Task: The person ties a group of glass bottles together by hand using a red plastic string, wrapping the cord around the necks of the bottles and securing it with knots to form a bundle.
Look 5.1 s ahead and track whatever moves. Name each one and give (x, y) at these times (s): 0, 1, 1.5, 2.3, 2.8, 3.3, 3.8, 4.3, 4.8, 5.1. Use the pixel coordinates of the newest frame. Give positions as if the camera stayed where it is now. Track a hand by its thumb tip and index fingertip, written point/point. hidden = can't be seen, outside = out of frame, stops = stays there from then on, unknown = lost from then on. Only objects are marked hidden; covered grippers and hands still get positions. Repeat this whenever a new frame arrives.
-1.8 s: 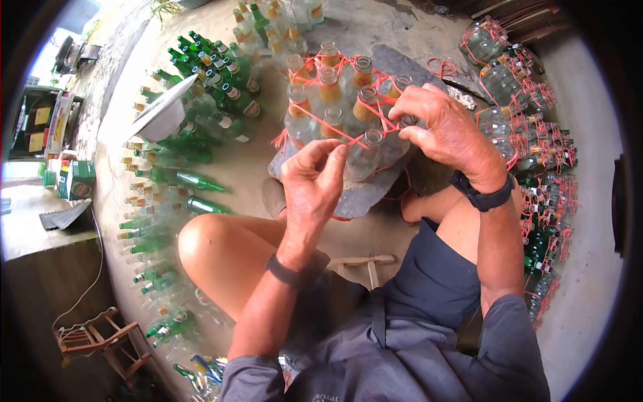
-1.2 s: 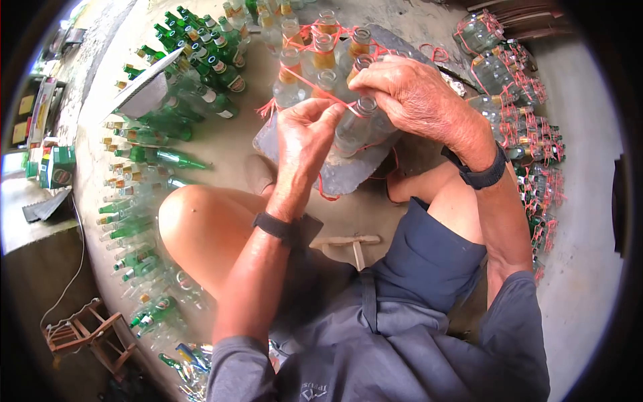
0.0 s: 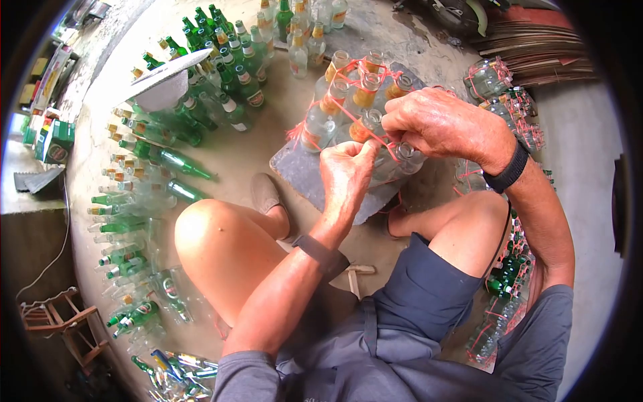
red plastic string: (383, 142) (390, 143) (387, 143) (394, 134) (395, 134) (394, 136) (391, 139) (385, 142) (378, 145) (373, 153)
left hand: (374, 143)/(373, 161) (384, 142)/(380, 157) (378, 147)/(377, 154) (384, 142)/(383, 148) (384, 141)/(385, 148) (383, 143)/(383, 150) (376, 150)/(376, 158) (358, 161)/(361, 171) (360, 157)/(363, 167) (366, 162)/(368, 173)
right hand: (411, 135)/(405, 132) (413, 132)/(427, 126) (419, 124)/(425, 119) (419, 95)/(423, 94) (410, 87)/(413, 93) (410, 92)/(409, 88) (418, 95)/(412, 90) (414, 103)/(412, 94) (391, 154)/(394, 140) (384, 160)/(389, 157)

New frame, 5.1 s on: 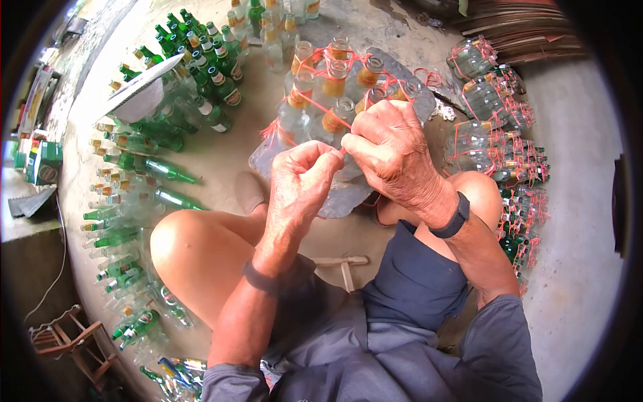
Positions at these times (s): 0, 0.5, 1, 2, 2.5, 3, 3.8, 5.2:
red plastic string: (344, 144) (347, 127) (351, 130) (356, 123) (358, 118) (354, 121) (357, 123) (335, 127)
left hand: (336, 154)/(341, 166) (353, 133)/(348, 155) (344, 138)/(348, 144) (340, 123)/(337, 127) (351, 90)/(346, 90) (326, 93)/(320, 93) (324, 114)/(312, 119) (329, 135)/(330, 133)
right hand: (356, 150)/(360, 146) (357, 153)/(361, 150) (368, 140)/(374, 114) (369, 138)/(374, 122) (363, 141)/(370, 128) (368, 142)/(374, 132) (378, 136)/(387, 123) (381, 118)/(379, 105)

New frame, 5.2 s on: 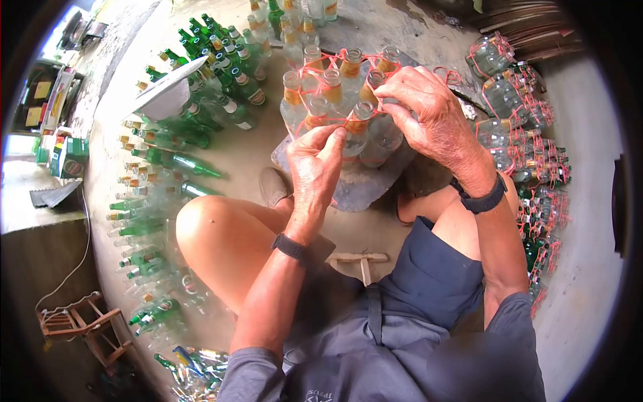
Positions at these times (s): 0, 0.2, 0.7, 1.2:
red plastic string: (347, 121) (339, 114) (330, 115) (328, 116)
right hand: (389, 110)/(385, 98) (366, 103)/(358, 94) (353, 111)/(341, 111) (354, 112)/(342, 118)

